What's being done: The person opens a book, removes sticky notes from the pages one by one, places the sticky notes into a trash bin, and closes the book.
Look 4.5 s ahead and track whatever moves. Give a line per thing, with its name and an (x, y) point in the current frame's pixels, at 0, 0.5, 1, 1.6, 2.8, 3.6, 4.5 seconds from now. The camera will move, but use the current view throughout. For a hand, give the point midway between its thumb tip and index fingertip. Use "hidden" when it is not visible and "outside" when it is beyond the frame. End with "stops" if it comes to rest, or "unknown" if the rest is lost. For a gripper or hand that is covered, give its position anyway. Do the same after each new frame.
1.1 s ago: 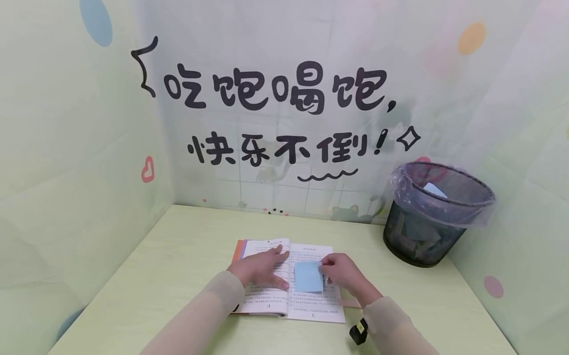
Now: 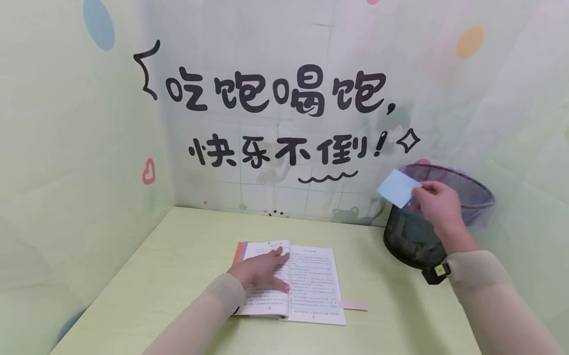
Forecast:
blue square sticky note: (398, 188) (437, 186) hidden hidden hidden hidden hidden
pink sticky note strip: (354, 306) (354, 306) (354, 306) (354, 306) (354, 306) (350, 303) (378, 248)
right hand: (406, 188) (442, 184) (443, 182) (392, 201) (341, 307) (342, 303) (367, 250)

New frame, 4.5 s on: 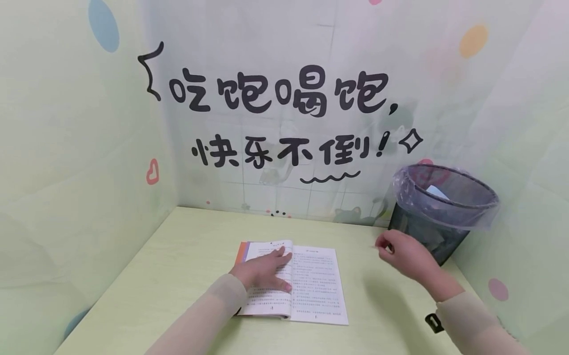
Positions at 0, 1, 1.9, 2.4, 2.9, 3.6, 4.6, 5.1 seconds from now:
orange paperback book: (291, 282) (291, 282) (291, 282) (291, 279) (261, 279) (261, 279) (261, 279) (272, 281)
pink sticky note strip: (380, 248) (434, 184) hidden hidden hidden hidden hidden hidden
right hand: (369, 250) (430, 188) (418, 199) (369, 244) (365, 260) (361, 264) (346, 275) (334, 285)

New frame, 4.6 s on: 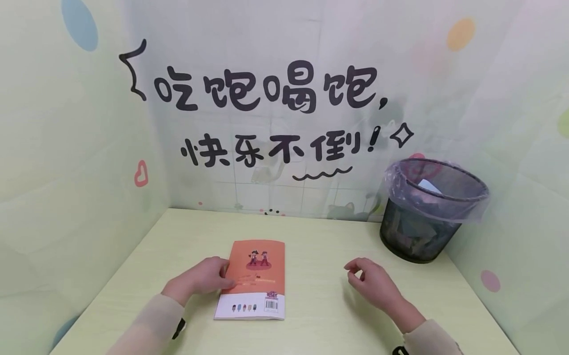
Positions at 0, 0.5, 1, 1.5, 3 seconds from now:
orange paperback book: (253, 279) (265, 281) (285, 284) (294, 287) (318, 293)
left hand: (224, 282) (240, 286) (259, 292) (265, 292) (262, 273)
right hand: (339, 272) (327, 283) (314, 285) (306, 293) (303, 280)

